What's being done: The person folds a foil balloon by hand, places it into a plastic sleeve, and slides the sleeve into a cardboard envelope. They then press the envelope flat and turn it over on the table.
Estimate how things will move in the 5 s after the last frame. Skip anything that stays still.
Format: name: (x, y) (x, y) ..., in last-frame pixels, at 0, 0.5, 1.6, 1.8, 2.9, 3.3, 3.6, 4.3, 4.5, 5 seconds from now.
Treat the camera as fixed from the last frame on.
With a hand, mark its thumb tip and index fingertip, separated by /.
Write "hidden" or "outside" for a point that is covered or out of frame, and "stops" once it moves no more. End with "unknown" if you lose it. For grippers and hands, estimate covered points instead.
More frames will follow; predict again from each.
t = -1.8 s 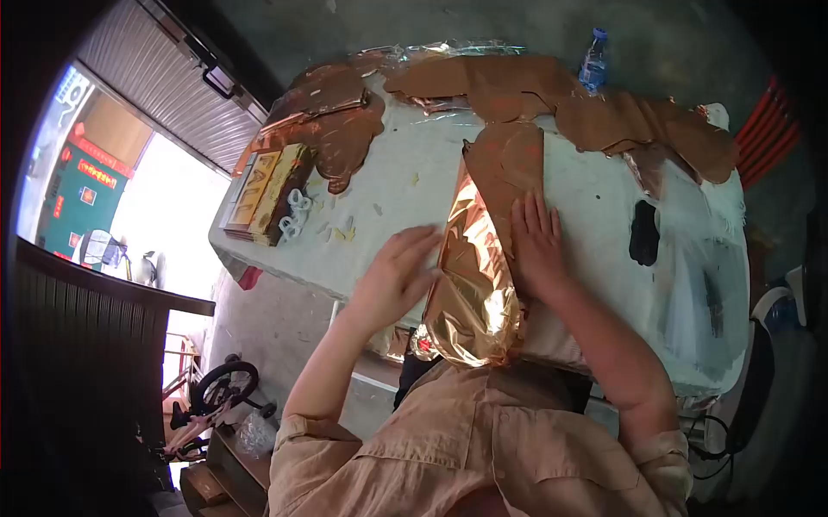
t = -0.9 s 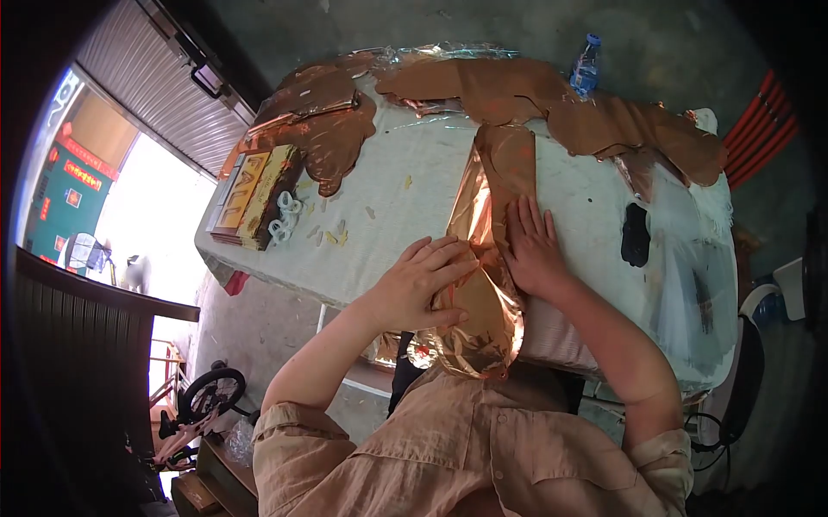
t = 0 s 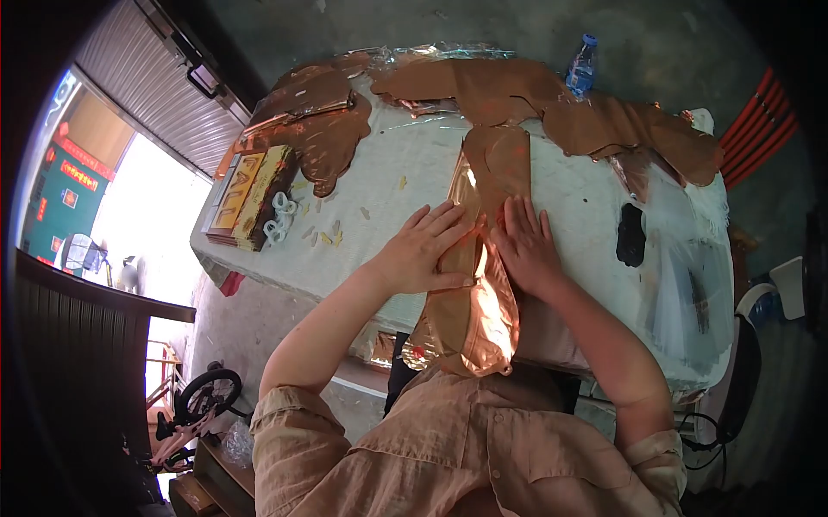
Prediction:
copper foil balloon: (480, 249) (481, 252) (485, 273) (486, 275) (485, 215) stops
left hand: (463, 281)/(469, 219) (462, 282)/(470, 221) (440, 312)/(460, 295) (438, 305)/(460, 293) (455, 249)/(453, 248) (444, 253)/(438, 232) (441, 255)/(435, 226) (438, 250)/(443, 231) (455, 287)/(462, 259) (454, 288)/(461, 262)
right hand: (495, 234)/(511, 200) (483, 272)/(480, 224) (494, 302)/(482, 255) (540, 277)/(519, 247) (511, 240)/(514, 248) (508, 238)/(510, 245) (512, 231)/(515, 242) (520, 248)/(525, 259) (518, 248)/(524, 257) (485, 256)/(486, 216)

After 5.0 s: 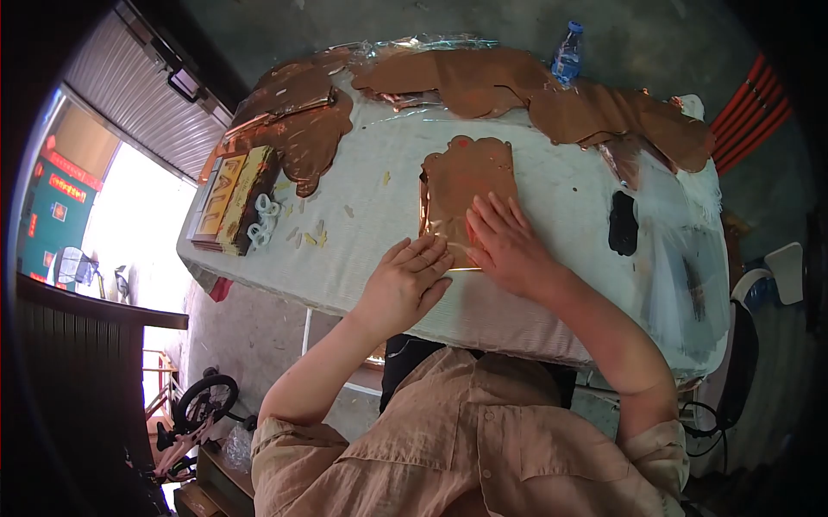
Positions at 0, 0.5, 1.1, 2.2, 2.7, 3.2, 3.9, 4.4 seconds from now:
left hand: (443, 284)/(448, 257) (407, 285)/(418, 253) (419, 264)/(417, 255) (424, 272)/(415, 265) (403, 247)/(416, 226) (411, 234)/(425, 216) (415, 238)/(436, 216) (436, 228)/(429, 183)

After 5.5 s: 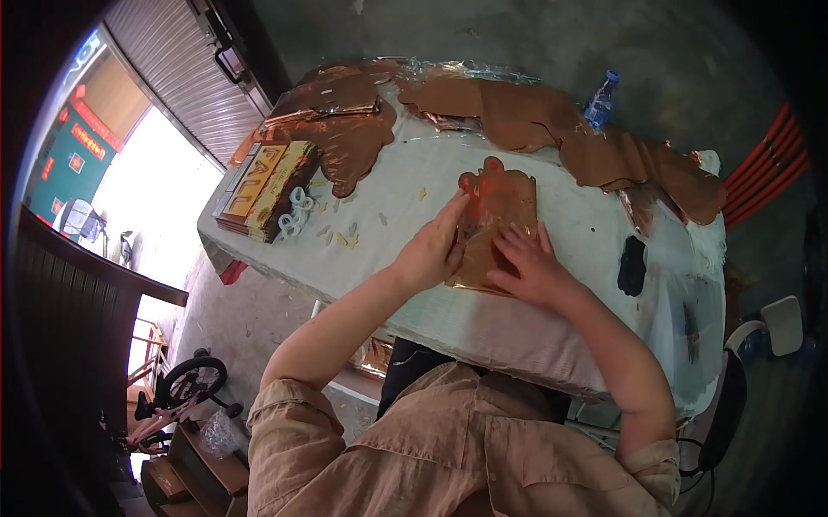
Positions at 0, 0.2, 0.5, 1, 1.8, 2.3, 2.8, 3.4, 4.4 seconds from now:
copper foil balloon: (495, 229) (497, 229) (494, 231) (494, 230) (497, 228) (496, 229) (496, 227) (514, 224) (500, 278)
left hand: (458, 244)/(464, 193) (460, 247)/(467, 197) (438, 245)/(445, 232) (447, 254)/(461, 241) (451, 254)/(468, 238) (451, 259)/(467, 236) (449, 244)/(450, 244) (468, 266)/(457, 263) (472, 257)/(480, 221)
right hand: (492, 277)/(498, 229) (473, 263)/(478, 217) (470, 257)/(482, 210) (471, 256)/(486, 207) (471, 257)/(486, 205) (471, 260)/(483, 207) (491, 239)/(499, 210) (533, 294)/(535, 259) (529, 297)/(527, 289)

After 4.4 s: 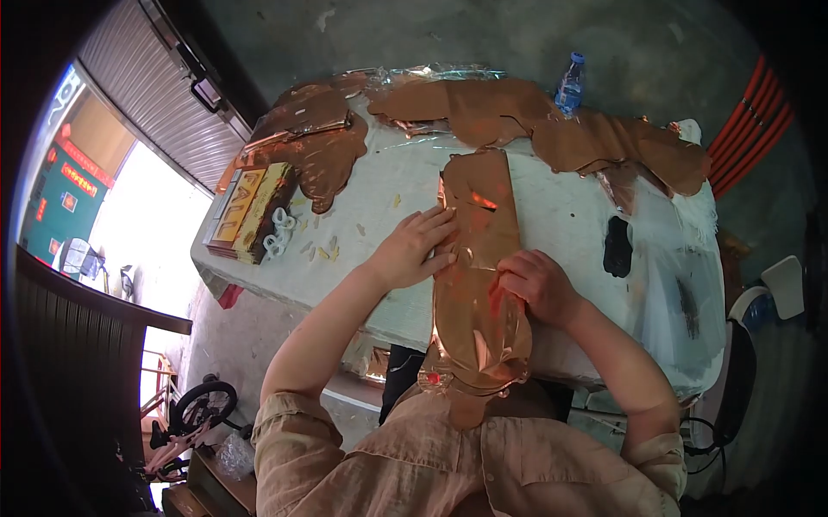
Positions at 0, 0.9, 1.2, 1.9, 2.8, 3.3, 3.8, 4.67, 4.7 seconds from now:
left hand: (449, 257)/(454, 220) (453, 250)/(456, 213) (450, 238)/(449, 197) (451, 237)/(446, 191) (441, 247)/(443, 201) (446, 253)/(445, 199) (431, 310)/(448, 281) (433, 322)/(447, 298) (434, 319)/(448, 295)
right hand: (510, 290)/(507, 283) (498, 222)/(494, 195) (479, 228)/(482, 194) (475, 226)/(482, 195) (474, 233)/(478, 193) (465, 247)/(462, 207) (466, 247)/(454, 217) stops

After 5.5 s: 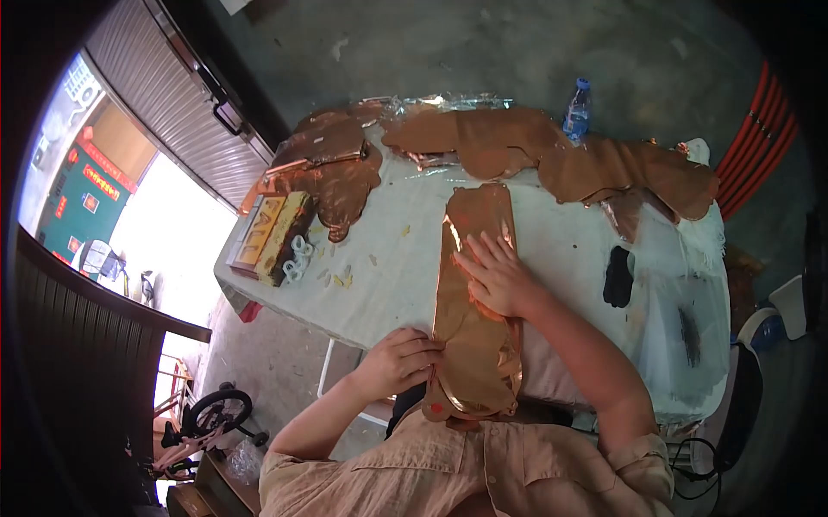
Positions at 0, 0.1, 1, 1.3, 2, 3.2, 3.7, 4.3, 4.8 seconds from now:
copper foil balloon: (476, 304) (478, 303) (479, 302) (480, 302) (480, 301) (482, 245) stops
left hand: (429, 371)/(442, 355) (429, 369)/(441, 353) (437, 327)/(449, 314) (439, 316)/(449, 305) (436, 305)/(445, 297) (451, 279)/(451, 281) (445, 301)/(460, 281) (446, 302)/(455, 291) (447, 305)/(452, 295)
right hand: (472, 280)/(458, 252) (471, 282)/(458, 252) (470, 283)/(457, 254) (471, 283)/(457, 253) (518, 306)/(501, 289) (505, 269)/(511, 276) stops

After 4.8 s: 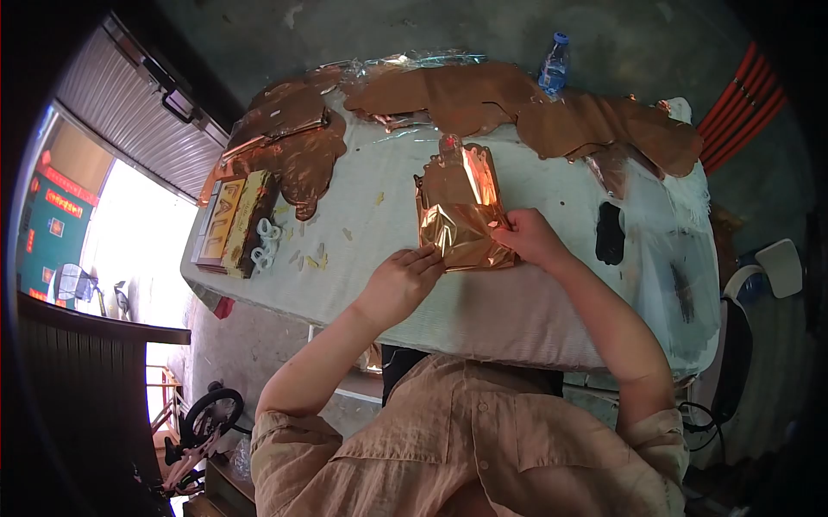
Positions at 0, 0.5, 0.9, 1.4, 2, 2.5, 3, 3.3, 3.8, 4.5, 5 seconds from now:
left hand: (434, 276)/(439, 265) (436, 272)/(436, 265) (433, 287)/(439, 267) (434, 290)/(438, 266) (424, 214)/(410, 201) (428, 219)/(427, 201) (417, 268)/(411, 268) (427, 262)/(418, 271) (425, 268)/(417, 254) (413, 234)/(422, 214) (420, 218)/(420, 209)
right hand: (489, 230)/(497, 236) (499, 234)/(503, 220) (503, 252)/(505, 216) (467, 257)/(466, 211) stops

